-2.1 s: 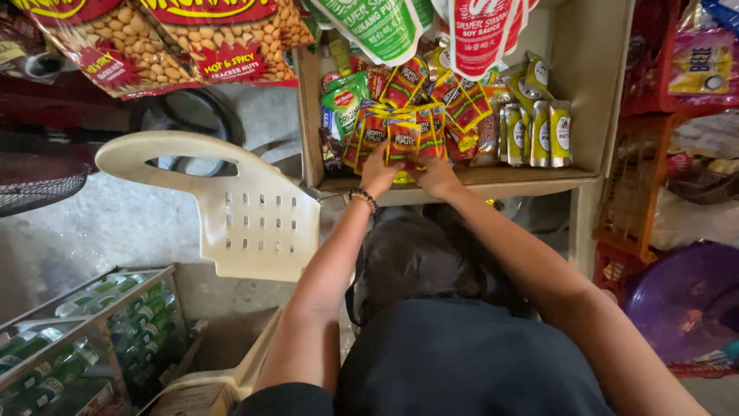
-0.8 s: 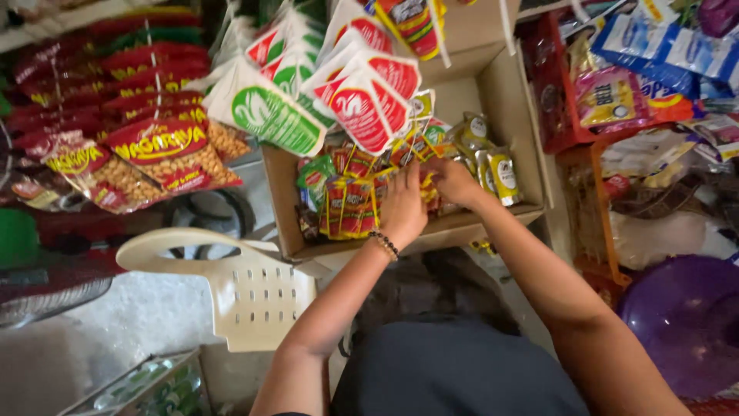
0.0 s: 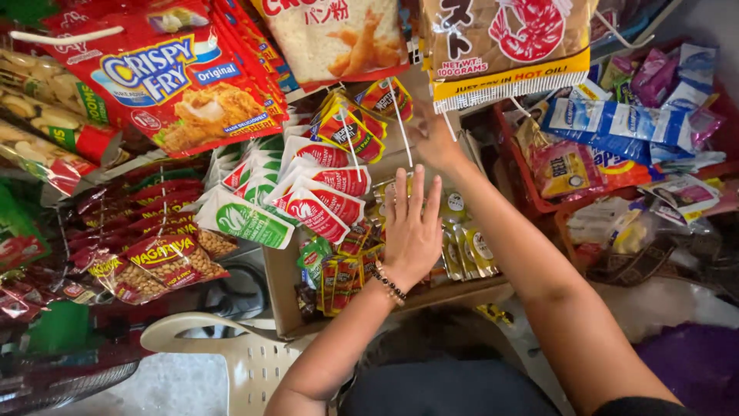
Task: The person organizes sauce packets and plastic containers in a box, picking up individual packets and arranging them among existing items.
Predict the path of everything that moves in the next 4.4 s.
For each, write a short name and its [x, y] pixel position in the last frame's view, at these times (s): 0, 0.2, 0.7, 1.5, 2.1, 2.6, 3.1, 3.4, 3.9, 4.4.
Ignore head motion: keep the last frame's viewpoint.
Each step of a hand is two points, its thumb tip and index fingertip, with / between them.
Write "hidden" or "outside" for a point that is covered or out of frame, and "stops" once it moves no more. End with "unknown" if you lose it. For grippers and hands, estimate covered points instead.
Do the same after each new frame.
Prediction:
red and yellow Datu Puti sachet: [387, 98] [387, 98] [380, 95] [396, 145] [409, 185] [406, 202] [408, 225] [396, 249] [359, 283] [343, 291]
left hand: [436, 220]/[435, 179] [432, 218]/[432, 177] [427, 212]/[429, 174] [424, 215]/[433, 178] [411, 198]/[399, 183] [425, 204]/[426, 197] [430, 217]/[434, 216] [420, 247]/[425, 235] [403, 292]/[404, 278] [382, 311]/[373, 291]
right hand: [408, 131]/[415, 105] [396, 108]/[403, 72] [398, 91]/[402, 84] [415, 132]/[416, 130] [431, 163]/[433, 162] [442, 170]/[441, 173] [452, 185]/[451, 187] [447, 204]/[445, 208] [406, 282]/[406, 270] [384, 308]/[389, 287]

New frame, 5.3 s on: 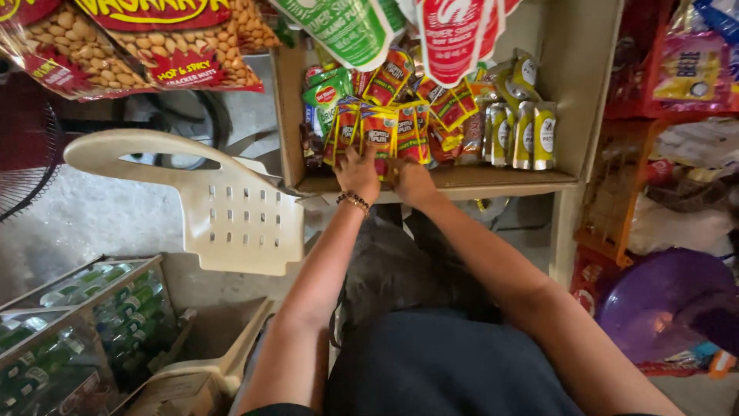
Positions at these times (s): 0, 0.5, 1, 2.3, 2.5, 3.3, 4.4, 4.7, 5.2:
red and yellow Datu Puti sachet: [378, 139] [351, 147] [351, 147] [351, 147] [351, 147] [351, 147] [351, 147] [351, 147] hidden
red and yellow Datu Puti sachet: outside outside outside outside outside [524, 34] [417, 169] [373, 181] [327, 165]
left hand: [368, 166]/[372, 144] [408, 186]/[407, 167] [469, 153]/[469, 136] outside outside [511, 52]/[503, 13] [433, 183]/[429, 162] [388, 188]/[384, 174] [341, 191]/[336, 181]
right hand: [391, 176]/[387, 163] [439, 175]/[426, 162] [473, 128]/[465, 120] outside outside outside [428, 134]/[423, 128] [391, 176]/[390, 149] [353, 187]/[350, 172]

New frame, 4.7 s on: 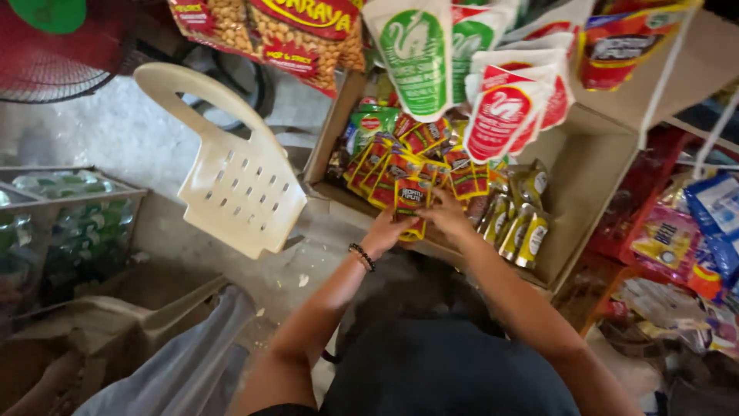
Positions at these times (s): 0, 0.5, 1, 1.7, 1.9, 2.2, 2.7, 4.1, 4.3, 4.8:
red and yellow Datu Puti sachet: [411, 206] [377, 176] [398, 160] stops
red Datu Puti sachet with blue corner: [620, 49] [620, 49] [620, 49] [620, 49] [620, 49] outside [622, 3] [564, 161] [545, 174] [484, 209]
left hand: [417, 218]/[416, 206] [373, 204]/[371, 194] [382, 199]/[382, 189] [537, 168]/[544, 130] [635, 164]/[671, 109] [679, 107]/[707, 73] [655, 108]/[663, 94] [543, 193]/[548, 159] [526, 204]/[525, 177] [483, 231]/[489, 206]
right hand: [419, 211]/[426, 189] [380, 207]/[381, 194] [383, 198]/[379, 191] [520, 131]/[515, 117] [570, 99]/[570, 84] [652, 15]/outside outside [587, 133]/[588, 135] [573, 148]/[574, 151] [492, 196]/[491, 193]

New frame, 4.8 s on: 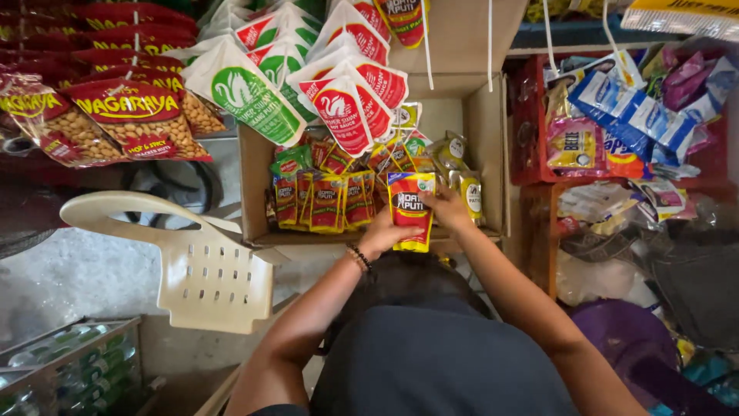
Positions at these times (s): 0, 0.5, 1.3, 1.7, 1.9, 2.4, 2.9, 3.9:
red Datu Puti sachet with blue corner: [411, 210] [402, 199] [437, 128] [437, 117] [436, 118] stops
red and yellow Datu Puti sachet: [403, 16] [403, 16] [403, 16] [403, 16] [403, 16] [403, 16] [397, 1] [411, 112]
left hand: [421, 230]/[418, 206] [386, 207]/[384, 204] [400, 177]/[402, 176] [418, 156]/[419, 152] [428, 137]/[427, 132] [435, 101]/[431, 69] [413, 108]/[424, 60] [407, 104]/[391, 79]
right hand: [421, 195]/[421, 192] [417, 186]/[415, 186] [445, 128]/[440, 125] [458, 100]/[455, 93] [441, 86]/[434, 80] [422, 18]/outside outside [432, 75]/[429, 80]

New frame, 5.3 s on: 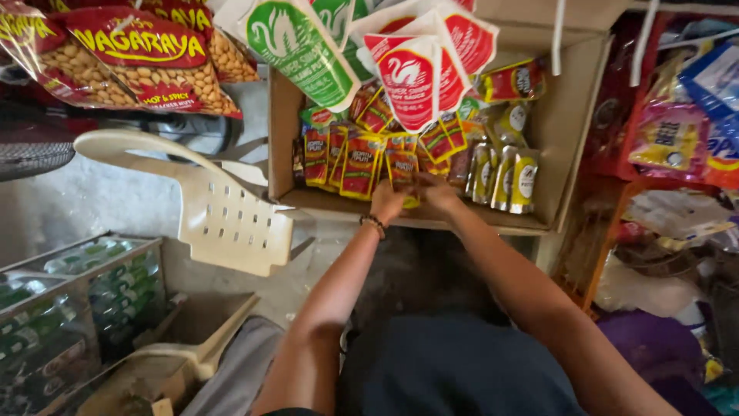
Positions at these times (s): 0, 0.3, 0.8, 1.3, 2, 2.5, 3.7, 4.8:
red and yellow Datu Puti sachet: outside outside outside outside outside outside [545, 179] [384, 170]
left hand: [413, 186]/[404, 183] [392, 197]/[381, 176] [422, 167]/[417, 163] [602, 57]/[611, 28] [593, 30]/[592, 15] [591, 24]/[590, 9] [526, 106]/[482, 54] [387, 195]/[366, 172]
right hand: [414, 189]/[412, 176] [401, 195]/[399, 190] [442, 156]/[425, 139] outside outside outside [536, 92]/[534, 98] [390, 195]/[395, 173]

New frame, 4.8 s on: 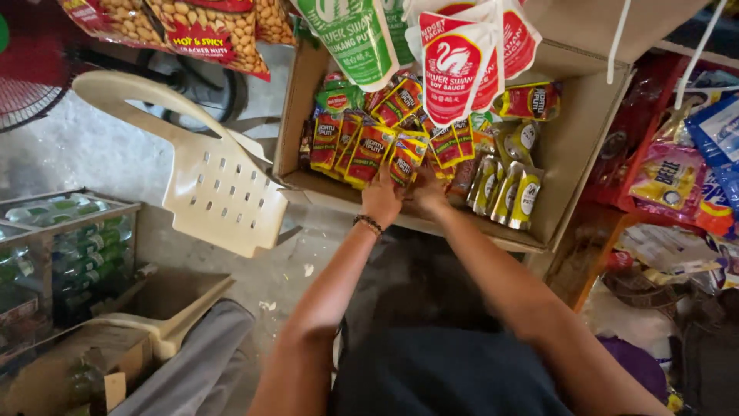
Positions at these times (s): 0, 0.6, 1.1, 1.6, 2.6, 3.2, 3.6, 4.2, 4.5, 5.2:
gold and silver sauce pouch: [525, 199] [525, 199] [525, 199] [525, 199] [522, 184] [522, 202] [539, 191] hidden hidden hidden
gold and silver sauce pouch: [506, 193] [506, 193] hidden hidden [498, 179] [507, 198] [519, 197] hidden hidden hidden
red and white Silver Swan soy sauce pouch: [449, 69] [449, 69] [449, 69] [449, 69] [449, 69] [449, 69] [449, 69] [435, 55] [449, 78] [450, 104]
left hand: [401, 188]/[383, 162] [397, 192]/[395, 178] [447, 108]/[445, 98] [449, 91]/[443, 87] [496, 192]/[497, 198] [497, 227]/[497, 231] [446, 216]/[448, 217] [429, 98]/[428, 69] [446, 110]/[444, 82] [458, 148]/[461, 107]
right hand: [402, 189]/[409, 169] [437, 121]/[434, 125] [462, 79]/[461, 75] [457, 72]/[467, 58] [529, 213]/[532, 210] [517, 236]/[519, 237] [515, 217]/[520, 215] [471, 80]/[485, 31] [462, 75]/[471, 57] [450, 118]/[453, 96]

